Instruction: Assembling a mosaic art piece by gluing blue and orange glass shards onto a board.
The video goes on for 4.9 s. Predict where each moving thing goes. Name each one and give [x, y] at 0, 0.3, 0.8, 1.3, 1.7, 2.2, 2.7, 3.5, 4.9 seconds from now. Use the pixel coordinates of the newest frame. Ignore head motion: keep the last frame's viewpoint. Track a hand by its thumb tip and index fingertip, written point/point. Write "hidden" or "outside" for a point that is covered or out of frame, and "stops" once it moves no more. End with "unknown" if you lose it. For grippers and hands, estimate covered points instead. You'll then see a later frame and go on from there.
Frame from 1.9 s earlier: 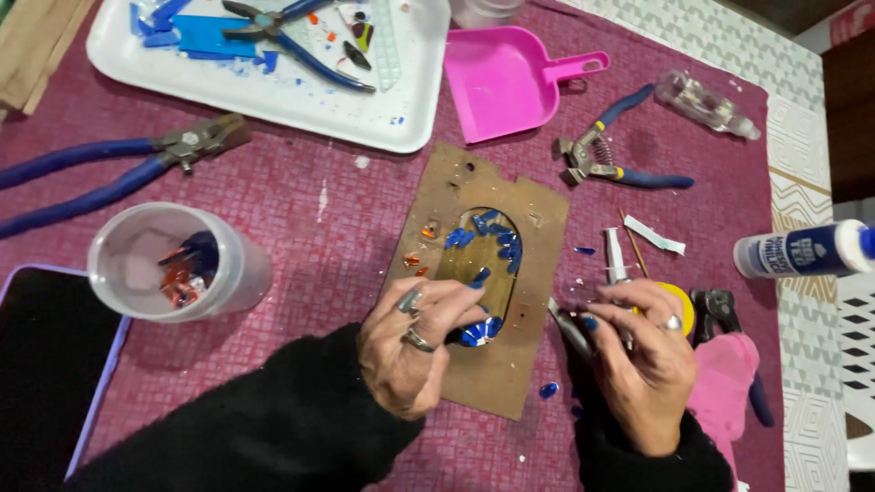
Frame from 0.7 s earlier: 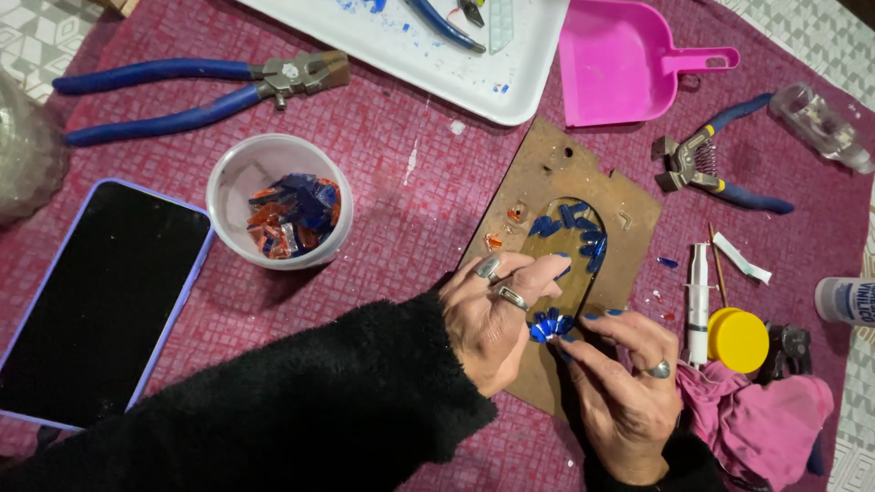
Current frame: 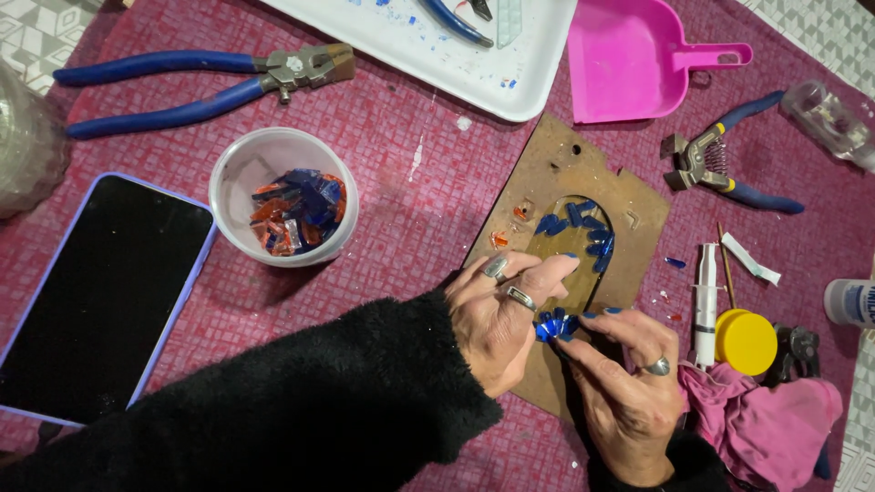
small orange glass shard: [552, 340] [562, 343] [579, 347] [597, 352] [614, 356] [586, 372] [593, 385] [595, 379] [561, 342]
left hand: [522, 309]/[564, 257] [519, 308]/[564, 259] [515, 322]/[580, 276] [512, 312]/[582, 266] [590, 378]/[615, 309] [579, 387]/[605, 310] [580, 362]/[605, 317] [576, 388]/[605, 315] [523, 354]/[576, 275]
right hand: [565, 356]/[569, 338] [572, 357]/[592, 329] [731, 326]/[735, 308] [686, 327]/[696, 309] [626, 365]/[645, 353] [592, 397]/[609, 368] [587, 391]/[606, 382] [604, 380]/[618, 380] [581, 366]/[575, 338]

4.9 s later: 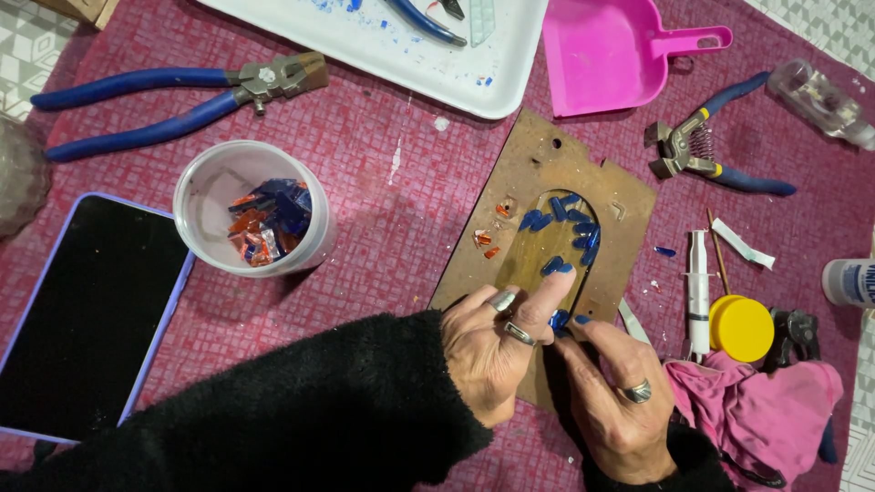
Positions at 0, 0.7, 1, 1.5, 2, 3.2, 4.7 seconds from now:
small orange glass shard: [551, 339] [549, 339] [557, 334] [554, 337] [552, 339] hidden [601, 341]
left hand: [511, 353]/[557, 272] [531, 340]/[551, 266] [519, 355]/[558, 277] [525, 366]/[564, 282] [542, 339]/[561, 276] [520, 308]/[563, 264] [523, 310]/[573, 275]
right hand: [573, 363]/[565, 334] [563, 353]/[591, 328] [570, 357]/[573, 334] [562, 362]/[563, 334] [560, 366]/[564, 342] [688, 311]/[699, 295] [617, 347]/[624, 336]

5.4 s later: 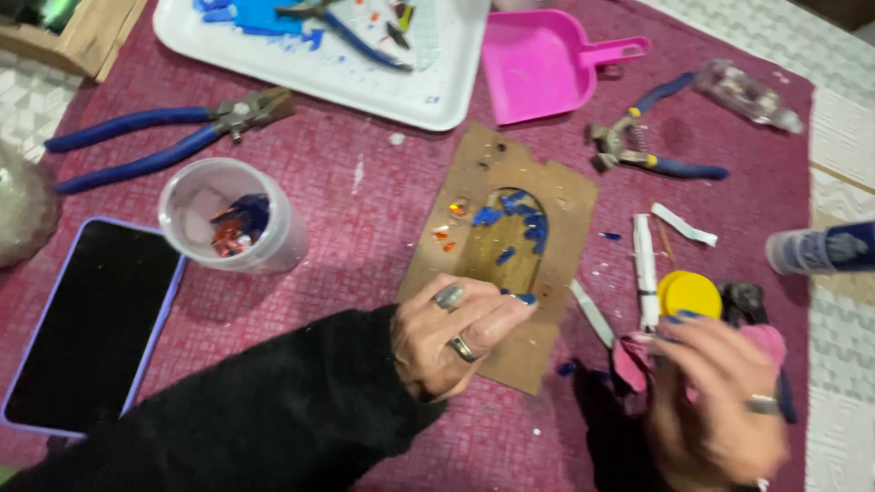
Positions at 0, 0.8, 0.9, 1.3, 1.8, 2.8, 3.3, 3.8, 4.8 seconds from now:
pink cloth: [752, 350] [742, 361] [727, 356] [715, 351] [715, 354] [708, 373] [708, 373] [708, 373] [764, 379]
small orange glass shard: hidden hidden hidden hidden hidden [624, 382] [584, 388] [702, 364] [665, 361]
left hand: [497, 324]/[524, 303] [669, 342]/[656, 334] [672, 329]/[655, 327] [667, 355]/[680, 348] [684, 365]/[688, 359] [581, 368]/[603, 286] [567, 393]/[575, 333] [582, 354]/[612, 299] [644, 377]/[651, 365]
right hand: [660, 349]/[662, 341] [698, 359]/[695, 355] [675, 355]/[679, 352] [687, 366]/[688, 364] [688, 364]/[690, 361] [653, 390]/[666, 392] [590, 387]/[605, 388] [716, 380]/[709, 378] [661, 376]/[653, 369]

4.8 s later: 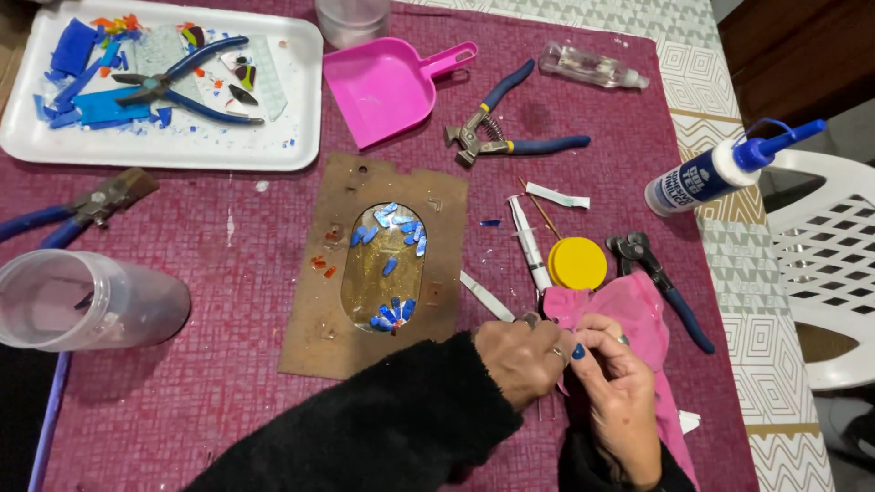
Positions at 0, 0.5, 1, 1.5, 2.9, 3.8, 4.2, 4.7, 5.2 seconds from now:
small orange glass shard: [573, 335] [576, 350] [583, 359] [602, 352] [590, 355] [585, 359] [610, 353] [590, 389] [587, 383]
left hand: [555, 355]/[558, 342] [565, 362]/[576, 351] [562, 353]/[564, 359] [565, 356]/[575, 345] [578, 358]/[579, 343] [564, 360]/[574, 355] [560, 338]/[570, 329] [562, 397]/[586, 338] [572, 367]/[583, 372]
right hand: [577, 350]/[569, 346] [581, 361]/[578, 353] [589, 367]/[592, 368] [611, 362]/[610, 356] [592, 366]/[588, 356] [587, 371]/[580, 363] [612, 365]/[612, 359] [608, 380]/[619, 382] [598, 377]/[610, 383]

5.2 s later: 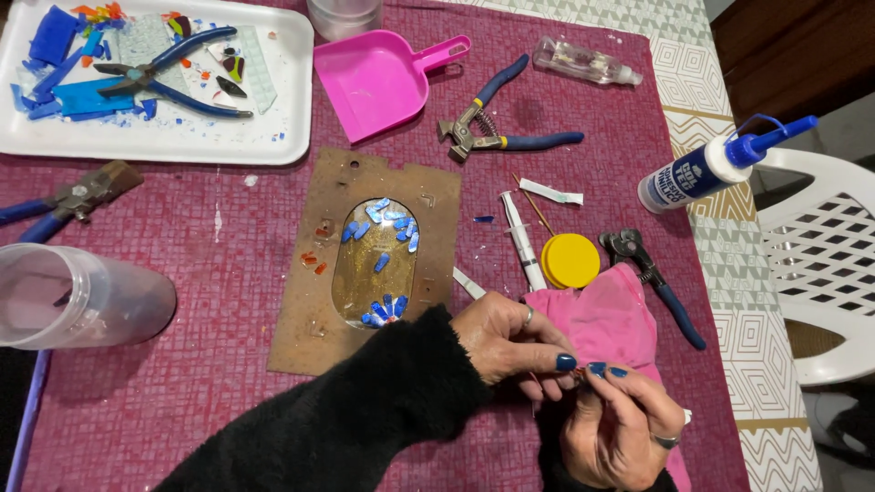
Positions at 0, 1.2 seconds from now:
small orange glass shard: [578, 372] [407, 340]
left hand: [563, 356]/[574, 361] [380, 344]/[392, 345]
right hand: [589, 366]/[600, 371] [431, 345]/[428, 335]

